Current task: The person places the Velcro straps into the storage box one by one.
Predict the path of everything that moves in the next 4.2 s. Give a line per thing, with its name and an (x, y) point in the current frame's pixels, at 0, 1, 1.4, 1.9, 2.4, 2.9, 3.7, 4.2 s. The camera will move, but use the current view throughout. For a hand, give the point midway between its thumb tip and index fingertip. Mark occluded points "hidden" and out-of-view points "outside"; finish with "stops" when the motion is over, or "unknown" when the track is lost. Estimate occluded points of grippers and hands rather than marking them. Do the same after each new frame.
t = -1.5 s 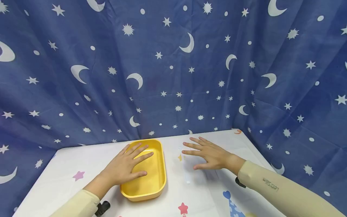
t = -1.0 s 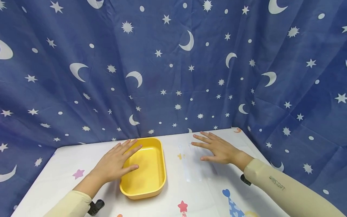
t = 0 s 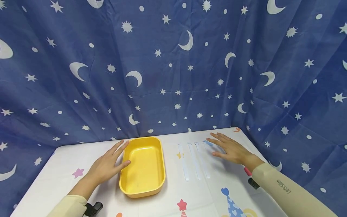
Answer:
left hand: (129, 151) (125, 154) (124, 157) (125, 158) stops
right hand: (209, 146) (209, 149) (208, 153) stops

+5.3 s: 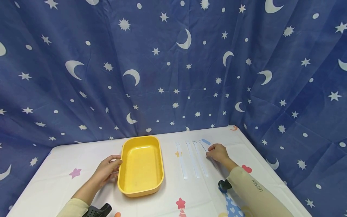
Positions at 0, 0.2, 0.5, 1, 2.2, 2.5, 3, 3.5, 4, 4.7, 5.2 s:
white Velcro strap: (208, 156) (208, 155) (209, 155) (209, 155) (206, 156) (204, 156) (199, 155) (196, 153) (192, 151) (185, 152) (180, 152)
right hand: (208, 153) (208, 153) (208, 153) (208, 152) (203, 150) (202, 149) (197, 148) (193, 145) (189, 143) (182, 143) (177, 144)

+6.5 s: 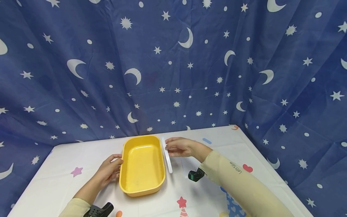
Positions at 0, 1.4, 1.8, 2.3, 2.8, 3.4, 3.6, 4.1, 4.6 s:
white Velcro strap: (166, 155) (153, 160) (148, 162) (143, 165) (140, 167) (137, 169) (136, 170) (134, 171) (133, 171)
right hand: (164, 146) (151, 154) (146, 156) (141, 158) (139, 160) (137, 163) (136, 164) (134, 165) (134, 166)

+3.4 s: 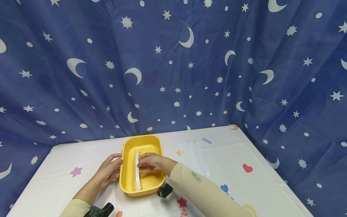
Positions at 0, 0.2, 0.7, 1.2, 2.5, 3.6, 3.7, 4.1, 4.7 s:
right hand: (137, 163) (137, 164) (134, 165) (134, 166) (134, 164) (194, 140) (197, 141) (201, 149) (200, 153)

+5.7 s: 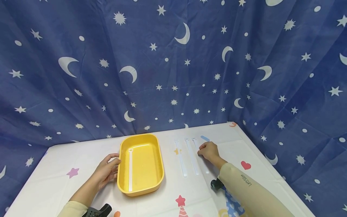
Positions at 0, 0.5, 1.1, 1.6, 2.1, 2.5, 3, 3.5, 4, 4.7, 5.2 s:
white Velcro strap: (200, 156) (200, 156) (199, 156) (199, 156) (199, 157) (199, 157) (198, 157) (194, 158) (192, 158) (183, 158) (175, 159)
right hand: (199, 152) (199, 152) (199, 151) (199, 150) (199, 150) (198, 150) (197, 147) (192, 148) (189, 150) (181, 149) (172, 150)

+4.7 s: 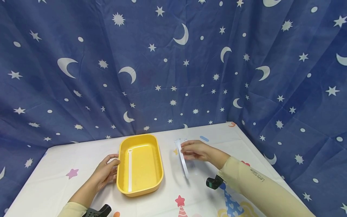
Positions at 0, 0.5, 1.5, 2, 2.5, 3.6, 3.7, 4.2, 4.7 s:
white Velcro strap: (182, 159) (174, 159) (163, 161) (159, 160) (156, 160) (148, 162) (147, 162) (142, 165) (140, 166)
right hand: (180, 149) (172, 150) (161, 152) (156, 151) (153, 151) (146, 152) (145, 153) (141, 155) (138, 156)

